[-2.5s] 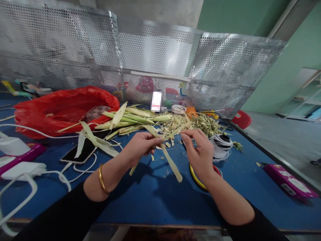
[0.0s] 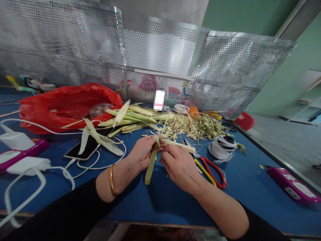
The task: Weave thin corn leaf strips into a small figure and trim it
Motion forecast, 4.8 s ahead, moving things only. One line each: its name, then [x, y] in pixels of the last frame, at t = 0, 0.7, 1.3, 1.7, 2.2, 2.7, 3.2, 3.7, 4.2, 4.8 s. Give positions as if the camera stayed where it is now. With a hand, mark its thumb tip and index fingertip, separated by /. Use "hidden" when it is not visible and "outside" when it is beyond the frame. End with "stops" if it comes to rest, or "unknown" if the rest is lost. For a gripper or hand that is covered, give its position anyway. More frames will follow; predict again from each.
woven corn leaf figure: [157, 142] [169, 146] [170, 145] [164, 138] [169, 147] [173, 147] [168, 141] [167, 139] [165, 140] [163, 138]
left hand: [162, 135]/[162, 138] [174, 141]/[169, 147] [175, 147]/[173, 146] [164, 137]/[161, 138] [172, 149]/[169, 148] [176, 148]/[174, 150] [171, 142]/[169, 144] [169, 141]/[167, 143] [168, 141]/[166, 141] [163, 134]/[160, 135]
right hand: [161, 159]/[160, 159] [174, 142]/[173, 146] [173, 142]/[173, 149] [174, 144]/[168, 139] [174, 146]/[169, 147] [176, 142]/[179, 151] [176, 140]/[176, 138] [174, 144]/[171, 145] [171, 150]/[167, 151] [170, 145]/[169, 153]

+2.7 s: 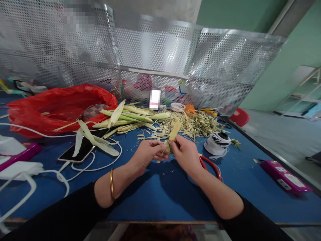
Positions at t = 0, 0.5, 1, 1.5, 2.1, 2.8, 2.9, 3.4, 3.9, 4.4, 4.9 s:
woven corn leaf figure: [168, 146] [163, 140] [162, 138] [160, 139] [158, 137] [164, 142] [164, 142] [164, 144] [168, 153] [173, 158] [169, 158]
left hand: [171, 146]/[169, 149] [166, 141]/[164, 143] [164, 140]/[162, 142] [163, 139]/[161, 140] [158, 133]/[155, 134] [164, 141]/[161, 141] [163, 141]/[160, 141] [165, 144]/[162, 144] [170, 154]/[169, 155] [176, 163]/[176, 167] [177, 160]/[172, 165]
right hand: [171, 141]/[175, 149] [170, 139]/[171, 137] [169, 142]/[166, 144] [166, 148]/[163, 150] [165, 144]/[164, 152] [171, 141]/[175, 153] [171, 144]/[175, 155] [169, 146]/[173, 156] [166, 143]/[169, 149] [176, 134]/[179, 140] [172, 135]/[175, 141]

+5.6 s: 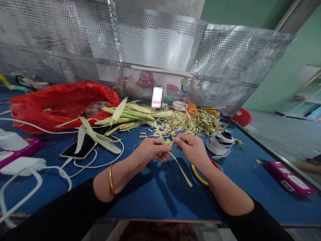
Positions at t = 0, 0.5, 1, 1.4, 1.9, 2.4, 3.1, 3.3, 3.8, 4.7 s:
woven corn leaf figure: [168, 145] [165, 142] [162, 135] [160, 135] [158, 136] [163, 141] [163, 139] [162, 138] [167, 144] [171, 153]
left hand: [173, 148]/[170, 152] [172, 144]/[166, 149] [167, 138]/[167, 137] [166, 135]/[165, 137] [165, 136]/[163, 137] [170, 140]/[163, 146] [169, 138]/[163, 144] [167, 137]/[163, 141] [172, 138]/[171, 150] [176, 151]/[175, 161]
right hand: [174, 139]/[176, 148] [182, 133]/[179, 131] [160, 148]/[165, 156] [158, 153]/[164, 164] [164, 151]/[165, 155] [168, 144]/[172, 153] [169, 144]/[172, 152] [169, 146]/[173, 154] [171, 138]/[171, 144] [175, 137]/[174, 134]

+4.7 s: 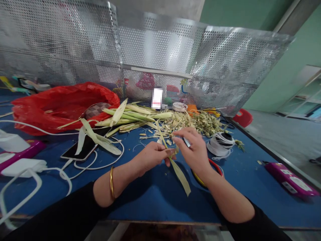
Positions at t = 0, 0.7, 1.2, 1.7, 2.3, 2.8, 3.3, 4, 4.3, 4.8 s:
woven corn leaf figure: [171, 154] [173, 162] [167, 147] [163, 141] [162, 139] [164, 140] [164, 139] [166, 145] [166, 147] [169, 153]
left hand: [176, 152]/[175, 163] [179, 164]/[175, 177] [173, 143]/[169, 155] [168, 139]/[169, 142] [170, 144]/[167, 144] [169, 145]/[168, 143] [169, 140]/[166, 144] [171, 143]/[167, 147] [171, 147]/[166, 149] [171, 152]/[170, 156]
right hand: [175, 138]/[173, 135] [169, 144]/[174, 150] [171, 143]/[170, 147] [171, 150]/[164, 149] [165, 160]/[163, 166] [170, 141]/[169, 136] [165, 148]/[168, 157] [170, 142]/[171, 147] [171, 143]/[172, 148] [169, 142]/[168, 146]

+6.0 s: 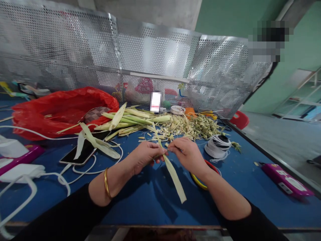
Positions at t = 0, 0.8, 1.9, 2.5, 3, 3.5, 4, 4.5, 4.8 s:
woven corn leaf figure: [164, 152] [161, 146] [161, 143] [161, 143] [161, 143] [164, 146] [167, 148] [167, 145] [166, 147]
left hand: [169, 151]/[167, 157] [167, 146]/[164, 149] [166, 141]/[166, 144] [166, 144]/[163, 142] [166, 141]/[164, 144] [168, 143]/[165, 151] [170, 148]/[168, 154] [169, 147]/[169, 144] [169, 148]/[167, 149]
right hand: [170, 146]/[170, 153] [166, 149]/[168, 154] [176, 139]/[175, 141] [162, 155]/[168, 163] [168, 145]/[168, 145] [168, 142]/[166, 147] [172, 139]/[173, 145] [170, 144]/[170, 148] [175, 139]/[173, 143]

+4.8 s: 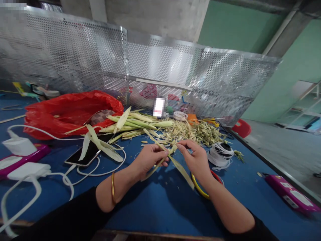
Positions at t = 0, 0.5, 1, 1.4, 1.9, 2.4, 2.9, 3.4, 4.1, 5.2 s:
woven corn leaf figure: [169, 153] [175, 172] [165, 153] [167, 152] [164, 152] [168, 154] [168, 152] [164, 151] [169, 151] [163, 148]
left hand: [172, 154]/[170, 154] [179, 172]/[176, 180] [169, 158]/[168, 158] [172, 153]/[170, 154] [173, 152]/[168, 154] [172, 153]/[171, 155] [172, 152]/[169, 152] [168, 151]/[165, 149] [173, 156]/[173, 154] [166, 149]/[166, 149]
right hand: [179, 145]/[176, 149] [172, 150]/[175, 156] [170, 158]/[168, 163] [170, 156]/[170, 159] [165, 161]/[160, 158] [171, 154]/[167, 156] [171, 150]/[172, 155] [168, 157]/[164, 159] [174, 150]/[176, 157] [176, 150]/[174, 151]

